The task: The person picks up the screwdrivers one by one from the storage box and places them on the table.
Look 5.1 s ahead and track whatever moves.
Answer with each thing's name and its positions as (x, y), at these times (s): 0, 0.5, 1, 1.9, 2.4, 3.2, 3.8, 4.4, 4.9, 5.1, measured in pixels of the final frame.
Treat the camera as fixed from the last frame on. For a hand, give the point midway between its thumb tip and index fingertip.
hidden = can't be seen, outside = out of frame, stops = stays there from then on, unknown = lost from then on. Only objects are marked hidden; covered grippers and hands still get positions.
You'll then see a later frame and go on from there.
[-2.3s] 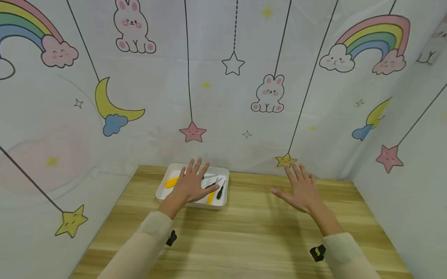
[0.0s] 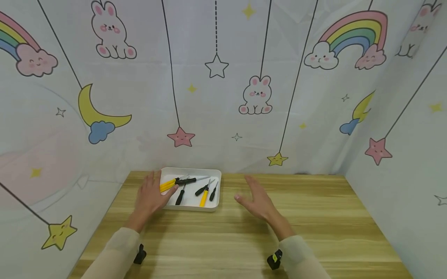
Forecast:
white rectangular storage tray: (186, 188) (186, 188) (187, 187) (187, 187) (189, 188) (209, 192) (224, 198) (237, 203) (241, 204) (241, 205)
left hand: (166, 177) (160, 181) (157, 182) unknown
right hand: (237, 184) (225, 188) (218, 189) (214, 195) (216, 195) (237, 200) (252, 208) (266, 213) (268, 215) (269, 215)

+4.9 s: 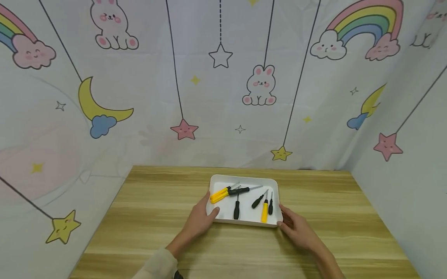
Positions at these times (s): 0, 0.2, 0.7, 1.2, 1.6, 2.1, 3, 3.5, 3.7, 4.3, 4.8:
left hand: (210, 198) (210, 198) (209, 198) (210, 187) (212, 183) stops
right hand: (273, 211) (274, 211) (274, 211) (275, 205) (270, 199) (265, 199) (264, 207) stops

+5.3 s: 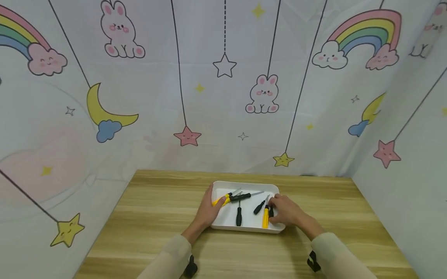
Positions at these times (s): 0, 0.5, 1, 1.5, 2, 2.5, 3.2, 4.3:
small black screwdriver: (271, 211) (272, 211) (272, 209) (275, 207) (275, 206) (276, 205) (278, 203) (286, 204)
right hand: (265, 213) (265, 213) (266, 211) (268, 208) (268, 207) (269, 205) (271, 203) (277, 205)

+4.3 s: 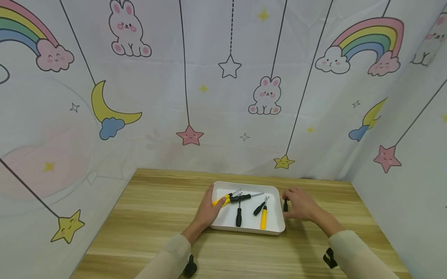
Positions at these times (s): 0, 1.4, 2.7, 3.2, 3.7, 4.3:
small black screwdriver: (286, 205) (286, 214) (285, 216) hidden hidden hidden
right hand: (277, 206) (278, 216) (279, 215) (278, 209) (273, 206) (270, 205)

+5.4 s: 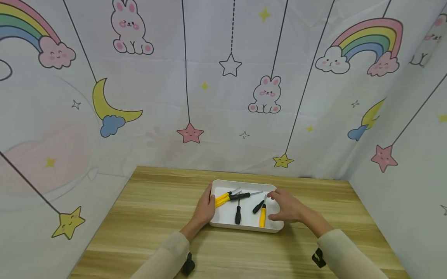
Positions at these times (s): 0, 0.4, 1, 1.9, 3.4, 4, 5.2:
right hand: (263, 206) (262, 205) (256, 205) (250, 210) (250, 215) stops

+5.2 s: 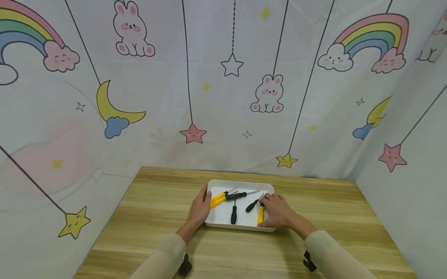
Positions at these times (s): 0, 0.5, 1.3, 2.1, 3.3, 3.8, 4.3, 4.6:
yellow-handled screwdriver: (261, 212) (263, 210) (265, 208) (269, 206) (275, 205) (278, 204) (282, 203) (282, 204)
right hand: (254, 213) (255, 211) (257, 208) (262, 206) (268, 205) (270, 204) (274, 204) (274, 204)

